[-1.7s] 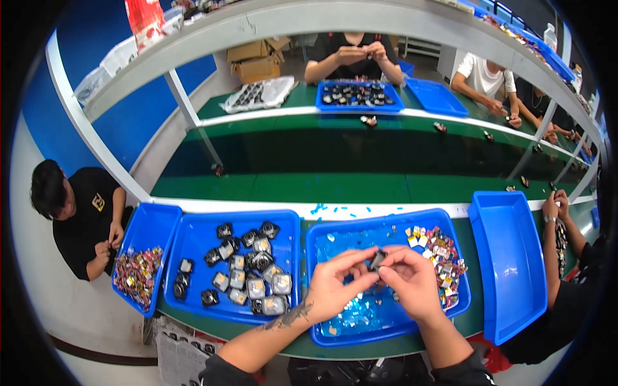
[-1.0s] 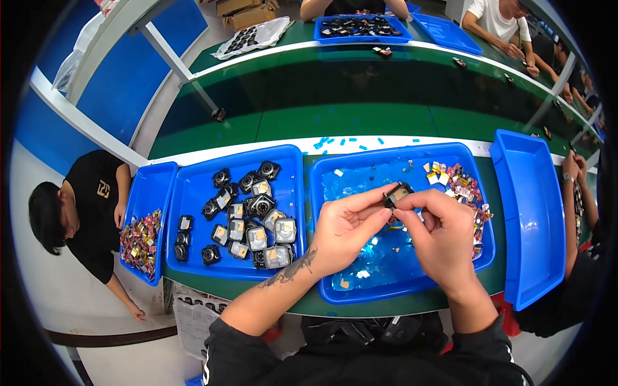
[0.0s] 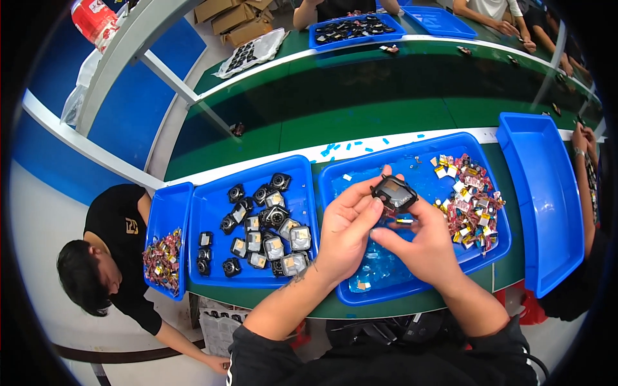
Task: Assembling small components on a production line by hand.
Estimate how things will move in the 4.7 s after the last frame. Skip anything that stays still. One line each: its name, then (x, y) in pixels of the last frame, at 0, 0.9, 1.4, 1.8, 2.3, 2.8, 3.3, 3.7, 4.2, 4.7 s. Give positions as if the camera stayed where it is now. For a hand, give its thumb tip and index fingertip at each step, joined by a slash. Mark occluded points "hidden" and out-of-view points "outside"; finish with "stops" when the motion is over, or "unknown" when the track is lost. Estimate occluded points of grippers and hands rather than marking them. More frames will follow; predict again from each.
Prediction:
black smartwatch case: (394, 193) (400, 220) (408, 222) (412, 210) (411, 208) (412, 210) (399, 106) (444, 108) stops
black smartwatch case: (280, 181) (280, 181) (280, 181) (280, 181) (280, 181) (280, 181) (280, 181) (280, 181) (301, 168) (386, 213)
red circuit board with battery: (401, 220) (399, 240) (403, 232) (403, 223) (404, 222) (404, 218) (390, 103) (438, 104) stops
red circuit board with battery: hidden hidden hidden hidden hidden hidden hidden hidden (439, 167) (437, 196)
left hand: (377, 203)/(383, 175) (394, 232)/(397, 219) (407, 239)/(410, 228) (406, 233)/(415, 206) (409, 230)/(412, 203) (406, 227)/(408, 203) (280, 191)/(265, 177) (296, 188)/(287, 174) (292, 155)/(309, 157) (390, 216)/(409, 193)
right hand: (374, 233)/(383, 208) (420, 224)/(422, 214) (425, 227)/(432, 222) (418, 228)/(432, 211) (422, 221)/(442, 212) (411, 225)/(424, 197) (397, 112)/(407, 96) (434, 87)/(437, 84) (444, 174)/(440, 165) (451, 177)/(438, 178)

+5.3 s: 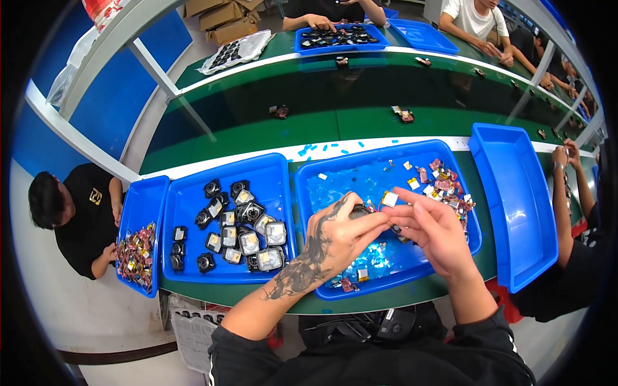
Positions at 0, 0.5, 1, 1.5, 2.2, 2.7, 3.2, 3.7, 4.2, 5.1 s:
black smartwatch case: (359, 212) (362, 213) (360, 213) (360, 218) (361, 220) (368, 223) (380, 201) (382, 199) (384, 200) (377, 198)
red circuit board with battery: (393, 207) (401, 236) (400, 231) (396, 228) (384, 234) (381, 237) (404, 225) (392, 234) (389, 233) (389, 227)
left hand: (379, 228)/(385, 214) (388, 235)/(391, 218) (390, 232)/(388, 221) (387, 229)/(385, 221) (379, 229)/(381, 205) (359, 218)/(356, 204) (375, 217)/(374, 187) (379, 221)/(380, 189) (378, 225)/(384, 195) (378, 223)/(388, 204)
right hand: (413, 204)/(394, 194) (402, 223)/(403, 218) (399, 218)/(402, 213) (396, 216)/(402, 213) (391, 225)/(392, 222) (383, 231)/(378, 225) (404, 210)/(399, 204) (392, 216)/(394, 209) (390, 216)/(393, 211) (396, 223)/(400, 209)

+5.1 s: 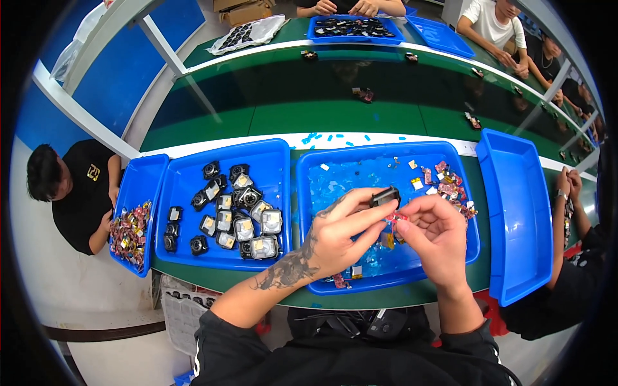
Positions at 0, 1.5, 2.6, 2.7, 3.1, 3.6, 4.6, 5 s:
black smartwatch case: (384, 197) (387, 216) (389, 205) (388, 204) (382, 197) (373, 207) (381, 215) (379, 212)
red circuit board with battery: (392, 227) (385, 217) (383, 212) (383, 211) (376, 203) (372, 210) (393, 225) (400, 231)
left hand: (381, 222)/(393, 203) (386, 228)/(386, 225) (384, 225)/(385, 187) (384, 223)/(383, 183) (382, 215)/(379, 173) (381, 215)/(389, 187) (378, 230)/(405, 217) (373, 226)/(404, 212)
right hand: (400, 223)/(405, 210) (403, 229)/(410, 219) (397, 216)/(403, 216) (396, 216)/(403, 216) (403, 247)/(405, 243) (394, 268)/(398, 263) (412, 222)/(419, 202) (408, 222)/(416, 210)

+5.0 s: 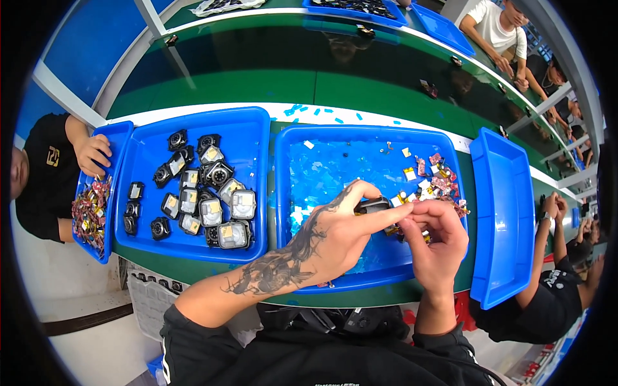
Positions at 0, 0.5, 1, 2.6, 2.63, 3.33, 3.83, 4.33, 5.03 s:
black smartwatch case: (373, 206) (377, 216) (380, 209) (381, 215) (381, 214) (384, 210) (382, 203) (385, 199) (373, 77)
red circuit board with battery: (394, 229) (390, 220) (373, 218) (373, 224) (374, 223) (380, 219) (376, 221) (372, 205) (365, 83)
left hand: (364, 221)/(402, 209) (367, 222)/(394, 200) (379, 226)/(381, 183) (381, 234)/(382, 195) (381, 233)/(381, 194) (381, 230)/(376, 184) (383, 228)/(376, 181) (379, 220)/(374, 185) unknown
right hand: (402, 219)/(413, 207) (411, 215)/(424, 205) (403, 214)/(415, 205) (403, 217)/(405, 205) (403, 217)/(404, 205) (394, 223)/(403, 208) (395, 224)/(405, 214) (394, 219)/(413, 202) (374, 87)/(387, 67)

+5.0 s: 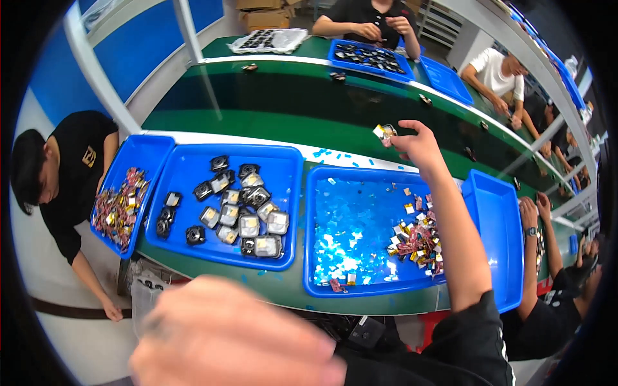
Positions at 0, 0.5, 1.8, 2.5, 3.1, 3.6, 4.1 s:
black smartwatch case: (389, 131) (399, 141) (423, 167) stops
black smartwatch case: (277, 222) (277, 222) (349, 192) (356, 210) (342, 196) (346, 196) (341, 193)
red circuit board with battery: (382, 136) (393, 141) (420, 166) stops
red circuit board with battery: (341, 284) (341, 284) (376, 268) (386, 239) (369, 218) stops
right hand: (390, 140)/(401, 124) (397, 145)/(404, 136) (375, 261)/(374, 257) (384, 226)/(384, 228) (399, 248)/(401, 240) (357, 318)/(350, 307) (384, 222)/(384, 216)

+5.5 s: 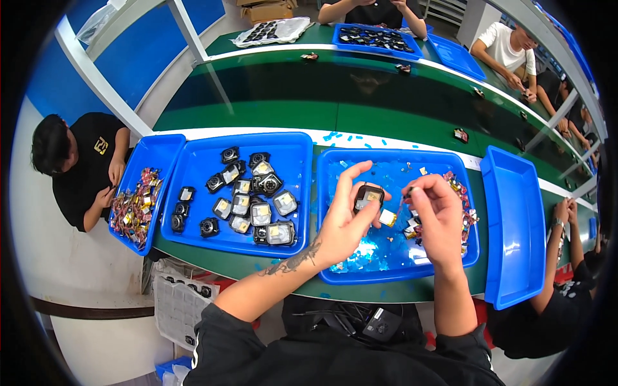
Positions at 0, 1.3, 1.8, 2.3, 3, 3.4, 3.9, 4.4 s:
black smartwatch case: (368, 199) (396, 197) (395, 195) (400, 208) (396, 204) (396, 224) (395, 211) (398, 213)
red circuit board with battery: (397, 209) (397, 220) (393, 228) (389, 237) (394, 231) (398, 241) (391, 220) (391, 217)
left hand: (378, 201)/(385, 186) (384, 211)/(392, 189) (384, 214)/(391, 189) (386, 220)/(392, 196) (382, 226)/(400, 209) (385, 238)/(394, 227) (390, 231)/(396, 215) (391, 227)/(391, 188)
right hand: (413, 191)/(410, 189) (398, 213)/(402, 208) unknown

